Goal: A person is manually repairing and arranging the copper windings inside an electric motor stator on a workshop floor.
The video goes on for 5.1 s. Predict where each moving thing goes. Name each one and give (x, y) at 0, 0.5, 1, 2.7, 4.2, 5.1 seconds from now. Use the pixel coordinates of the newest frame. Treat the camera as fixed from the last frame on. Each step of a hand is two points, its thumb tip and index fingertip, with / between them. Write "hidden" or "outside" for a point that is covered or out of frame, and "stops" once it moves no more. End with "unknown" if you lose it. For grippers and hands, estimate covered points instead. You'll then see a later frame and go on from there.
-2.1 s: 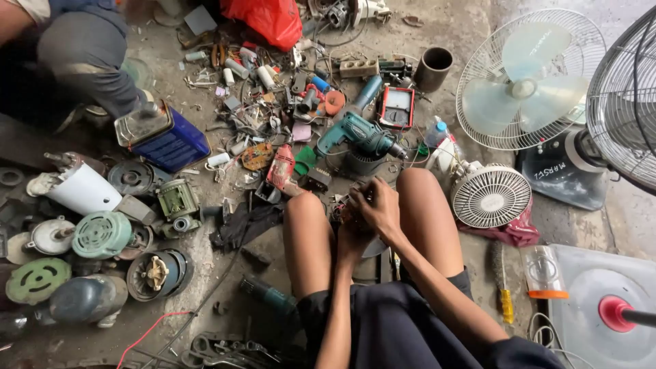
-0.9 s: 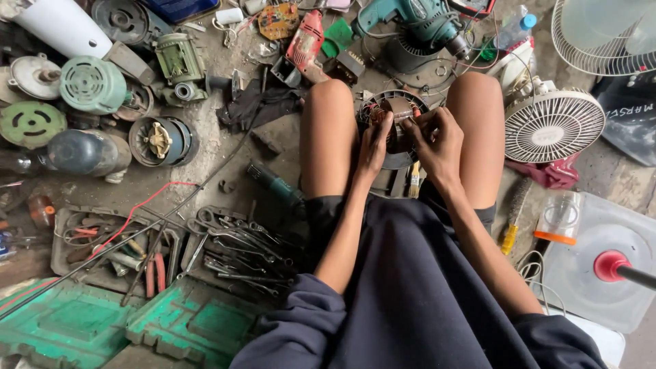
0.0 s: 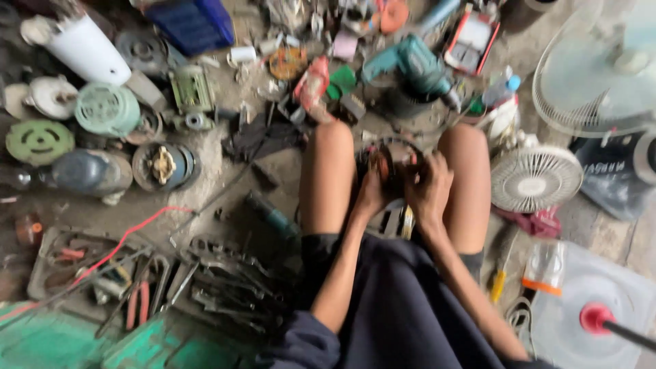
thin dark hand tool: hidden hidden hidden (422, 133) (420, 163) (423, 164)
left hand: (402, 192)/(392, 176) (402, 193)/(391, 168) (399, 199)/(388, 180) (398, 176)/(395, 163) (384, 172)/(382, 186) (383, 166)/(376, 189)
right hand: (398, 165)/(411, 173) (394, 155)/(406, 155) (394, 159)/(405, 160) (405, 137)/(416, 138) (402, 163)/(415, 170) (403, 163)/(416, 171)

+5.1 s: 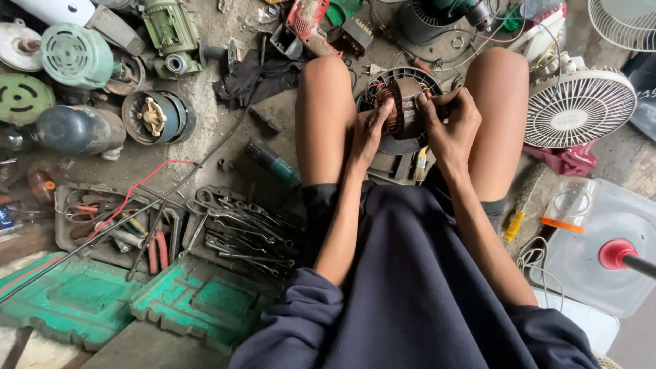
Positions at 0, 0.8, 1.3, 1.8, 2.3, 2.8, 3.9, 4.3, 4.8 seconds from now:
motor stator with copper windings: (403, 107) (399, 106) (401, 102) (392, 91) (394, 90) (403, 87) (400, 96) (399, 95) (402, 103)
left hand: (392, 103)/(385, 131) (411, 133)/(402, 119) (416, 130)/(395, 94) (418, 128)/(405, 102) (417, 121)/(406, 102) (413, 120)/(404, 102) (411, 126)/(400, 120) (419, 129)/(408, 112) (411, 121)/(399, 105)
right hand: (418, 99)/(433, 108) (406, 95)/(423, 105) (410, 78)/(426, 91) (402, 69)/(417, 73) (406, 85)/(417, 87) (411, 74)/(423, 73) (411, 76)/(430, 85) (409, 73)/(426, 78) (407, 102)/(418, 97)

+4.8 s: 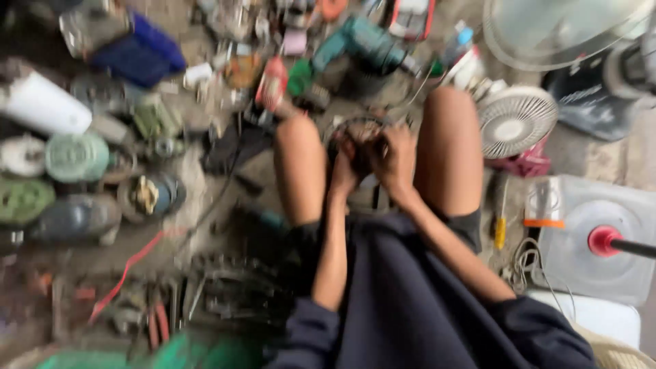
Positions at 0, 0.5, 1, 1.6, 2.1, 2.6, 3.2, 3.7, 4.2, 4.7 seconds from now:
motor stator with copper windings: (364, 147) (359, 147) (358, 142) (355, 140) (356, 141) (357, 139) (359, 137) (361, 139) (358, 136) (356, 136)
thin dark hand tool: hidden hidden hidden (391, 105) (403, 122) (400, 120) (398, 116) (383, 105) (380, 103) (387, 108)
left hand: (376, 161)/(364, 149) (377, 170)/(365, 159) (371, 164)/(361, 154) (383, 161)/(363, 135) (383, 163)/(360, 135) (383, 162)/(359, 135) (386, 158)/(368, 137) (390, 158)/(374, 140) (387, 158)/(372, 147) (371, 135)/(362, 150)
right hand: (367, 145)/(375, 139) (358, 127)/(373, 134) (359, 128)/(370, 138) (374, 109)/(388, 113) (387, 114)/(388, 117) (382, 114)/(389, 124) (388, 111)/(388, 119) (378, 111)/(381, 102) (370, 131)/(369, 120) (387, 121)/(386, 110)

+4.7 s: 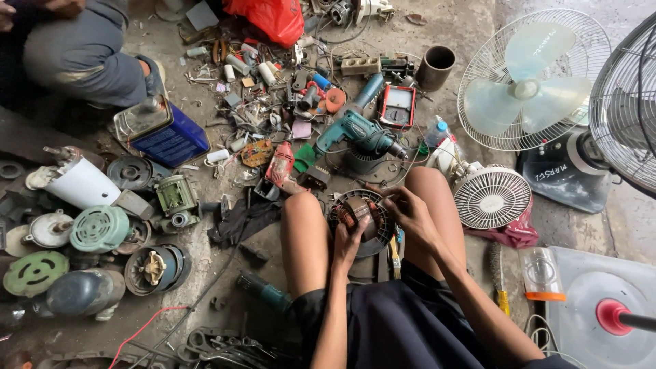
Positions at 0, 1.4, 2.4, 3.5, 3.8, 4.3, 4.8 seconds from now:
left hand: (371, 215)/(364, 229) (364, 215)/(360, 229) (359, 218)/(363, 226) (352, 211)/(360, 225) (348, 204)/(352, 208) (340, 207)/(351, 212) (370, 240)/(368, 233)
right hand: (383, 202)/(382, 194) (368, 213)/(373, 201) (376, 215)/(365, 207) (365, 222)/(365, 217) (365, 222)/(363, 215) (371, 218)/(368, 222) (370, 227)/(367, 218)

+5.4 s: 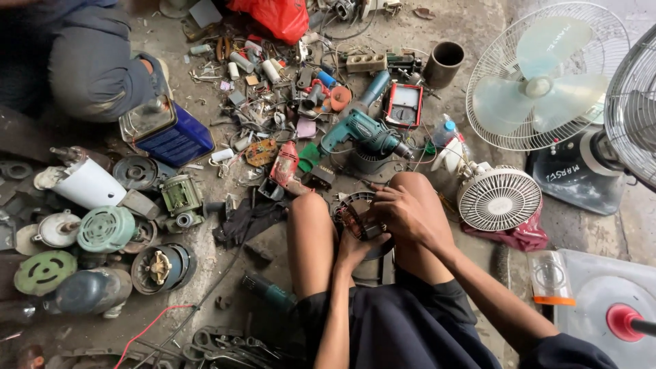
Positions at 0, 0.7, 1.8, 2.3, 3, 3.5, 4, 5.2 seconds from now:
thin dark hand tool: (380, 189) (380, 188) (380, 185) (375, 185) (375, 188) (367, 191) (371, 192) (370, 186)
right hand: (378, 223)/(376, 212) (377, 220)/(379, 215) (373, 222)/(370, 210) (369, 224)/(375, 214) (367, 227)/(369, 219) (369, 229)/(361, 215) (366, 221)/(365, 213) (370, 218)/(366, 216)

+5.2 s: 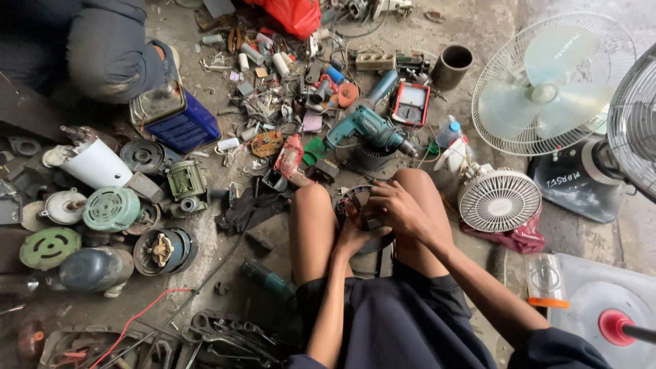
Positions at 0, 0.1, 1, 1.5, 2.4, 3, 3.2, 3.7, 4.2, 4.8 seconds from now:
thin dark hand tool: (378, 184) (380, 189) (387, 197) (385, 190) (382, 191) (379, 187) hidden hidden hidden hidden
left hand: (394, 233)/(383, 215) (393, 229)/(385, 214) (382, 220)/(371, 207) (378, 218)/(369, 205) (388, 235)/(382, 219) (387, 232)/(378, 217) (373, 215)/(375, 207) (390, 228)/(379, 209) (368, 217)/(372, 213) (385, 235)/(377, 225)
right hand: (376, 216)/(373, 214) (383, 214)/(381, 208) (386, 205)/(399, 183) (386, 207)/(385, 193) (377, 217)/(380, 208) (367, 209)/(379, 204) (373, 203)/(380, 197) (375, 204)/(378, 195) (375, 207)/(375, 188) (373, 215)/(370, 211)

